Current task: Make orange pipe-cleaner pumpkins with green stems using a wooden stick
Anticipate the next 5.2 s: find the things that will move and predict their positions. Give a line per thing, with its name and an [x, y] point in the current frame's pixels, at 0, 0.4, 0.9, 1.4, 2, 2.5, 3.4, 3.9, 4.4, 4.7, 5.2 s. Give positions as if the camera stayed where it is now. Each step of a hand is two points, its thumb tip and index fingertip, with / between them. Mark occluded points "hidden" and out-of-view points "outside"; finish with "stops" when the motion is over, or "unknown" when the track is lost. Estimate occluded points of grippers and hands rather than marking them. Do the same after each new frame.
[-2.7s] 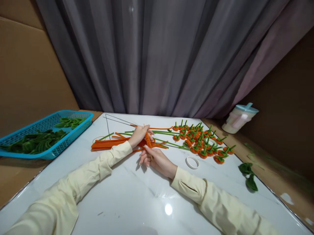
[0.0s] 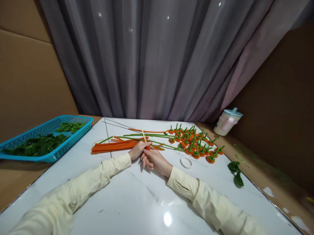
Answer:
left hand: [152, 142]/[146, 156] [153, 141]/[145, 155] [152, 141]/[146, 155] [152, 141]/[151, 153] [151, 141]/[147, 156] [151, 141]/[145, 156] [151, 142]/[149, 155] [153, 147]/[148, 154] [154, 148]/[149, 155] [154, 145]/[152, 150] [155, 141]/[156, 149]

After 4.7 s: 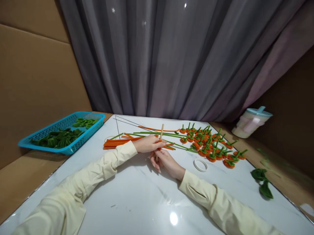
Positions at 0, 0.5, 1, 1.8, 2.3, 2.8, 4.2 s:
wooden stick: [160, 141] [160, 141] [160, 143] [159, 145] [157, 146] [157, 147] [159, 150]
left hand: [167, 145]/[164, 150] [167, 140]/[168, 149] [164, 144]/[162, 155] [164, 145]/[161, 157] [162, 148]/[159, 156] [163, 147]/[155, 157] [163, 152]/[154, 158]
right hand: [154, 148]/[152, 158] [154, 148]/[152, 158] [153, 150]/[153, 160] [152, 152]/[154, 163] [151, 156]/[157, 168] [151, 156]/[154, 169] [153, 161]/[153, 167]

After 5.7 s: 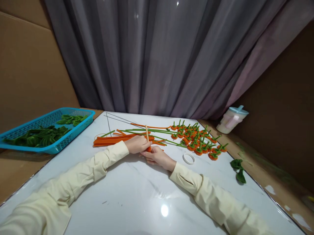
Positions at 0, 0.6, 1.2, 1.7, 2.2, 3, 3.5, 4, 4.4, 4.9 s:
wooden stick: [148, 142] [148, 143] [147, 140] [148, 141] [150, 142] [146, 141] [146, 141] [149, 151] [172, 156] [203, 173]
coiled orange pipe cleaner: [149, 149] [149, 150] [148, 148] [149, 148] [148, 148] [147, 149] [147, 141] [146, 153] [143, 160] [139, 170]
left hand: [151, 144]/[144, 150] [152, 145]/[142, 152] [154, 142]/[143, 153] [155, 144]/[141, 155] [156, 146]/[144, 158] [153, 139]/[147, 150] [153, 135]/[153, 143] [161, 147]/[150, 146] [168, 165]/[155, 159] [153, 167]/[146, 170]
right hand: [142, 152]/[143, 156] [143, 151]/[144, 157] [143, 152]/[142, 156] [144, 149]/[140, 157] [144, 149]/[142, 158] [146, 146]/[140, 152] [160, 127]/[157, 135] [158, 128]/[156, 139] [183, 135]/[175, 148] [206, 170]/[198, 173]

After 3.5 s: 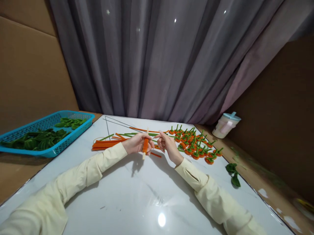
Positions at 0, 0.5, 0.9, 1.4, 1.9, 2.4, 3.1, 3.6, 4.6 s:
wooden stick: [146, 144] [150, 154] [175, 160] [210, 179] [191, 180] [197, 181] stops
coiled orange pipe cleaner: [146, 145] [145, 157] [142, 164] [138, 174] [129, 169] hidden hidden hidden hidden
green pipe cleaner: [164, 145] [164, 145] [164, 145] [164, 145] [164, 145] [164, 145] [161, 147] [158, 138] [214, 196]
bundle of orange pipe cleaners: [115, 144] [115, 144] [115, 144] [115, 144] [115, 144] [115, 144] [115, 144] [115, 144] [126, 144]
left hand: [152, 139]/[152, 146] [159, 151]/[149, 150] [167, 168]/[154, 163] [152, 171]/[145, 173] [141, 167]/[145, 165] [144, 144]/[145, 144] [149, 142]/[149, 142] [153, 137]/[151, 138] [129, 149]/[131, 139]
right hand: [159, 132]/[156, 139] [158, 132]/[155, 143] [181, 140]/[173, 151] [203, 173]/[195, 176] [194, 191]/[186, 184] [192, 193]/[185, 180] [192, 193]/[186, 180] [192, 194]/[186, 180] [233, 197]/[214, 194]

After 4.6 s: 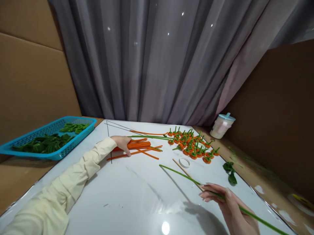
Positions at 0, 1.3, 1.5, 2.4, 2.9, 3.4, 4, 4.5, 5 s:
coiled orange pipe cleaner: hidden hidden hidden hidden hidden [136, 175] [136, 167] stops
green pipe cleaner: [209, 191] [212, 194] [213, 194] [217, 197] [223, 193] [205, 174] [188, 156] [186, 155] [183, 158]
bundle of orange pipe cleaners: [127, 146] [132, 149] [130, 146] stops
left hand: [129, 151]/[131, 142] [141, 143]/[143, 144] [141, 141]/[141, 142] [136, 142]/[141, 140] [140, 139]/[142, 134] [151, 170]/[142, 176] [146, 159]/[143, 169] [147, 159]/[140, 170] [148, 158]/[149, 170]
right hand: [225, 190]/[208, 188] [224, 189]/[208, 190] [224, 190]/[209, 190] [227, 191]/[215, 189] [225, 193]/[221, 185] unknown

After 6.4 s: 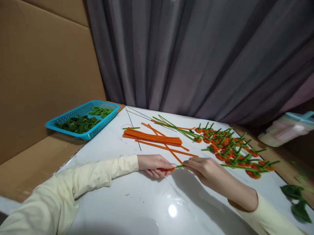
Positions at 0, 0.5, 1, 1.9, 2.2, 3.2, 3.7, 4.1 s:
coiled orange pipe cleaner: [166, 170] [164, 169] [164, 168] [159, 166] [165, 172] [165, 172] [164, 174] [162, 169]
green pipe cleaner: [204, 164] [203, 163] [199, 163] [190, 163] [193, 162] [191, 166] [189, 164] [191, 160]
left hand: [178, 165]/[166, 174] [177, 166]/[165, 174] [177, 163]/[166, 173] [171, 153]/[174, 171] [173, 165]/[175, 174] [173, 170]/[175, 176] [170, 177]/[179, 179] [172, 168]/[176, 173]
right hand: [188, 164]/[182, 169] [191, 162]/[188, 167] [191, 161]/[187, 165] [203, 164]/[193, 166] [205, 157]/[196, 161] [193, 165]/[192, 168] [191, 164]/[187, 165] [219, 157]/[207, 157]

